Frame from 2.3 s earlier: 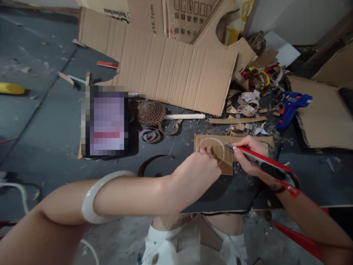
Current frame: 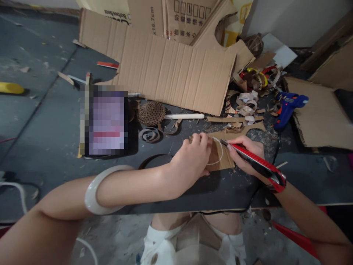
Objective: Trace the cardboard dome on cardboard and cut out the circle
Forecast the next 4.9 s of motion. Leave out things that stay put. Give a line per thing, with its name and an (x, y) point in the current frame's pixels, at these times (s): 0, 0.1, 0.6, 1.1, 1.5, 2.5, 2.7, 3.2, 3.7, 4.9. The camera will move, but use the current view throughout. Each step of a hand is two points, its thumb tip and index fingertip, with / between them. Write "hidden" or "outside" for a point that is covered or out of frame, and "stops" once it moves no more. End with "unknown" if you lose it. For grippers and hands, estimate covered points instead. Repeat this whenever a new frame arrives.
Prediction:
red utility knife: (256, 162) (256, 162) (259, 163) (256, 165) (256, 164) (256, 165) (258, 166) (260, 167) (257, 168) (261, 170)
right hand: (230, 147)/(228, 146) (230, 147)/(229, 146) (232, 146)/(232, 146) (230, 149)/(230, 148) (229, 149)/(231, 147) (229, 149)/(232, 149) (230, 149)/(233, 150) (232, 149)/(234, 149) (230, 150)/(232, 151) (232, 151)/(235, 153)

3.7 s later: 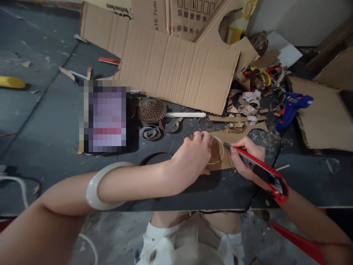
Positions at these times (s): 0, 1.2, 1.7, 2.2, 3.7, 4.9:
red utility knife: (258, 169) (262, 171) (259, 172) (265, 175) (259, 175) (261, 177)

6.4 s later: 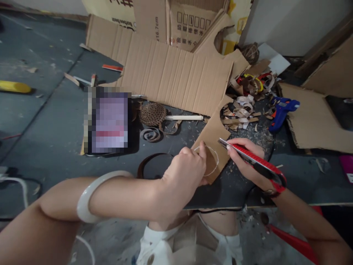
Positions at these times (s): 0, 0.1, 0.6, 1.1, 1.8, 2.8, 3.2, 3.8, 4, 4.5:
red utility knife: (254, 160) (256, 157) (258, 148) (270, 141) (258, 136) (243, 125) (240, 125) (237, 124) stops
small cardboard piece with traced white circle: (212, 146) (212, 146) (212, 149) (212, 145) (213, 155) (212, 152) stops
left hand: (202, 179)/(203, 144) (194, 167)/(202, 141) (206, 144)/(211, 128) (208, 159)/(209, 149) (205, 170)/(209, 146) (204, 168)/(205, 147) stops
right hand: (230, 148)/(229, 145) (230, 145)/(228, 143) (231, 141)/(229, 137) (258, 129)/(243, 123) (234, 134)/(234, 134) (226, 132)/(227, 136) (224, 133)/(225, 138) (221, 133)/(224, 131) (223, 130)/(223, 129) (223, 130)/(223, 132)

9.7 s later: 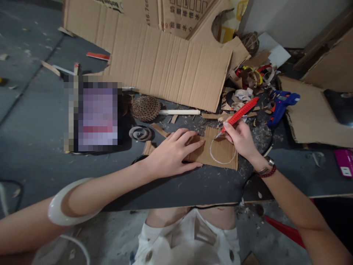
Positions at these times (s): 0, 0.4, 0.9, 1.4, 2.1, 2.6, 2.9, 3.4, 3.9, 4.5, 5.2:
right hand: (224, 122)/(225, 125) (220, 128)/(224, 128) (225, 121)/(227, 124) (222, 127)/(225, 126) (226, 121)/(230, 124) (226, 122)/(231, 124) (226, 123)/(230, 124) (225, 123)/(229, 125) (225, 124)/(229, 127) (226, 122)/(230, 126) (225, 125)/(230, 128)

